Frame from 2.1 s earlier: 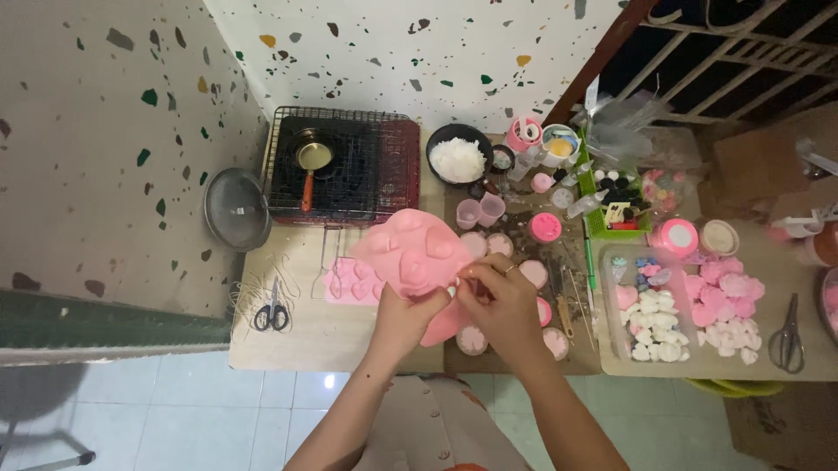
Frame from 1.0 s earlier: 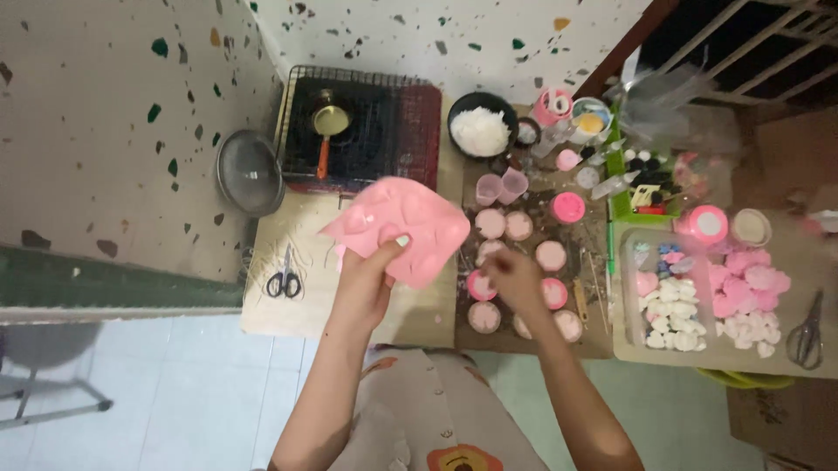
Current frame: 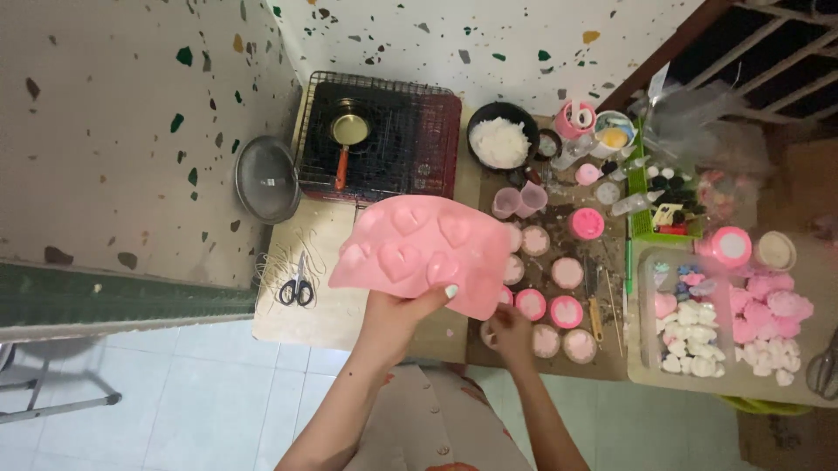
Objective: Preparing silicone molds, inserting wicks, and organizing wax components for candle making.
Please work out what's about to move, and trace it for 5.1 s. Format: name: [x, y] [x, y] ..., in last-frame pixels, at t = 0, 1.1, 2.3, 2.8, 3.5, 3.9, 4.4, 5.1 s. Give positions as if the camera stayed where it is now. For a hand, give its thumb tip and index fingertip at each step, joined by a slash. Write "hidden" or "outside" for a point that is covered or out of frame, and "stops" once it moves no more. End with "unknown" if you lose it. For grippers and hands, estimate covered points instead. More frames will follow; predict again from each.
pink silicone heart mold: [424, 251] [462, 267] [482, 275] [509, 291] [554, 315] [581, 334] [572, 346] [561, 343]
thin wooden skewer: [614, 311] [614, 311] [614, 311] [614, 311] [610, 309] [643, 324] [765, 376] [748, 383]
left hand: [446, 291]/[434, 254] [483, 309]/[482, 293] [494, 312]/[479, 334] [500, 309]/[480, 329] [536, 311]/[540, 303] [555, 330]/[561, 318] [560, 346]/[562, 351] [556, 352]/[563, 348]
right hand: [491, 315]/[494, 307] [504, 313]/[501, 297] [518, 313]/[514, 301] [526, 318]/[529, 308] [598, 336]/[602, 335] [683, 332]/[685, 321] [628, 369]/[643, 359] [614, 358]/[624, 351]

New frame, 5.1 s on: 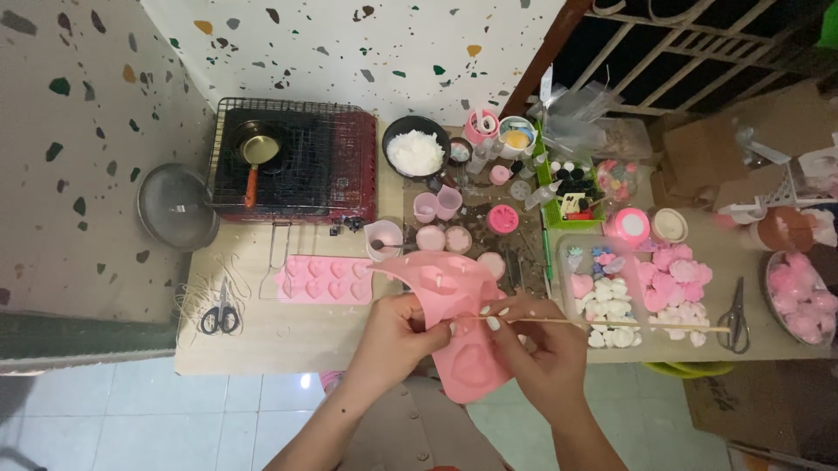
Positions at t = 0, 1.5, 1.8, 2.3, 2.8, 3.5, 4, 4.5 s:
pink silicone heart mold: [453, 321] [460, 295] [444, 284] [424, 277] [397, 280] [300, 292] [317, 287] [298, 259]
thin wooden skewer: [600, 323] hidden [533, 318] stops
left hand: [449, 330]/[455, 325] [437, 291]/[442, 301] [432, 289]/[434, 304] [414, 288]/[412, 304] [385, 299]/[384, 312] [297, 311]/[302, 298] [303, 313]/[304, 286] [326, 285]/[311, 258]
right hand: [498, 325]/[504, 316] [543, 287]/[547, 277] [454, 305]/[456, 294] [428, 304]/[430, 291] [447, 278]/[461, 254] [414, 321]/[410, 314] [411, 318]/[409, 310] [421, 277]/[420, 267]

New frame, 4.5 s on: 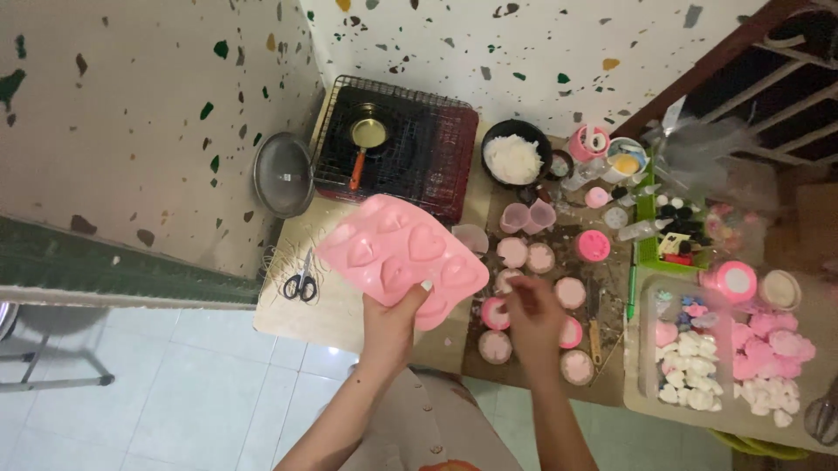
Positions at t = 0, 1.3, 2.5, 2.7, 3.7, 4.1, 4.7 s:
pink silicone heart mold: [403, 258] [487, 267] [477, 271] [432, 270] [415, 273] [453, 271] [462, 274]
left hand: [426, 289]/[415, 258] [504, 303]/[494, 274] [484, 303]/[482, 288] [434, 291]/[424, 274] [420, 312]/[420, 287] [458, 306]/[448, 292] [472, 317]/[457, 313]
right hand: [508, 296]/[509, 285] [543, 299]/[569, 301] [524, 297]/[549, 292] [535, 299]/[544, 291] [487, 304]/[485, 296] [488, 331]/[493, 315] [496, 328]/[535, 308]

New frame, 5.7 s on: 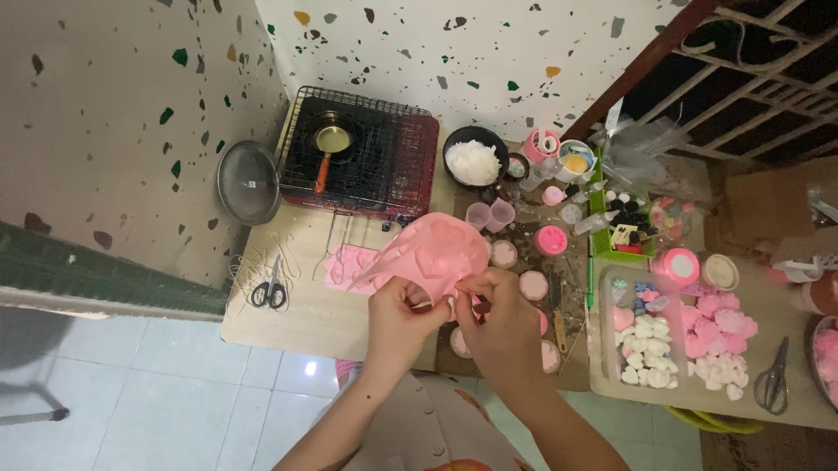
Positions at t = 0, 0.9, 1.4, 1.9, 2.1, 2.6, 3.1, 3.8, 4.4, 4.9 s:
pink silicone heart mold: [432, 258] [426, 262] [410, 336] [413, 332] [428, 349] [371, 341] [369, 320] [369, 311] stops
left hand: [444, 301]/[428, 301] [432, 296]/[428, 297] [415, 355]/[413, 344] [334, 334]/[318, 329] [338, 318]/[317, 314] [301, 312]/[296, 313] [361, 363]/[384, 329] [337, 350]/[347, 315] [296, 344]/[296, 322] [280, 344]/[278, 339]
right hand: [458, 295]/[481, 278] [449, 292]/[463, 277] [436, 332]/[436, 316] [430, 324]/[427, 317] [438, 341]/[435, 332] [408, 335]/[411, 329] [440, 334]/[449, 323] [439, 334]/[443, 322] [438, 343]/[441, 337] [310, 316]/[309, 313]

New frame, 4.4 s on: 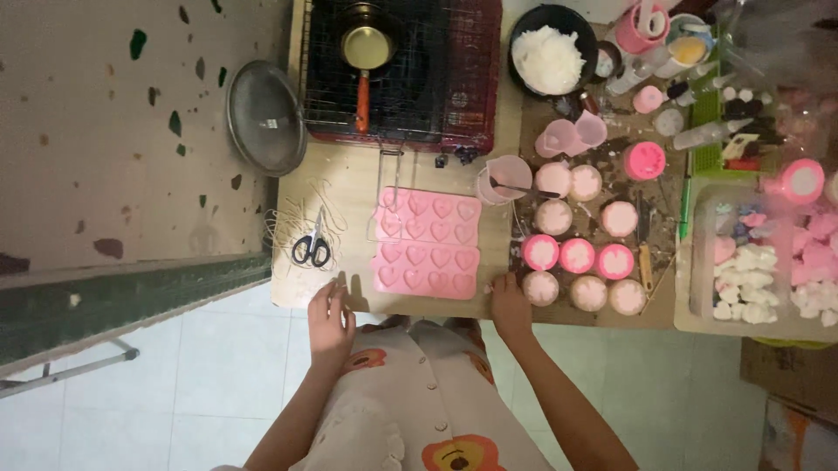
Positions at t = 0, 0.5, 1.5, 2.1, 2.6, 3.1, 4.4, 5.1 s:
left hand: [347, 310]/[343, 287] [325, 303]/[323, 298] [392, 264]/[400, 252] [399, 255]/[397, 239] [393, 248]/[391, 239] [393, 247]/[385, 240] [394, 257]/[396, 242] [391, 256]/[391, 249]
right hand: [495, 290]/[497, 283] [353, 270]/[351, 267] [496, 283]/[501, 277] [488, 292]/[493, 288] [499, 287]/[502, 281] [526, 219]/[528, 211] [442, 274]/[442, 263] [410, 256]/[415, 254]

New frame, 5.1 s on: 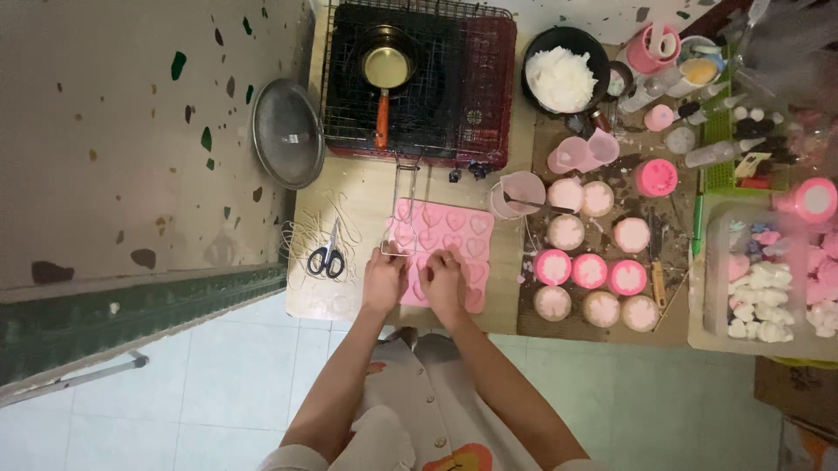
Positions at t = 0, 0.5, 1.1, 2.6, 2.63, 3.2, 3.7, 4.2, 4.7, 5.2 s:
left hand: [405, 266]/[405, 259] [404, 267]/[405, 259] [403, 290]/[405, 282] [401, 305]/[391, 292] [402, 307]/[390, 290] [404, 310]/[395, 279] [403, 309]/[401, 277] [402, 305]/[399, 278] [402, 303]/[402, 279] [401, 303]/[394, 276]
right hand: [424, 266]/[429, 264] [453, 267]/[450, 255] [452, 274]/[452, 265] [466, 301]/[468, 293] [465, 301]/[467, 292] [418, 285]/[424, 285] [418, 294]/[423, 287] [419, 293]/[423, 285] [422, 291]/[421, 286] [475, 266]/[478, 267]

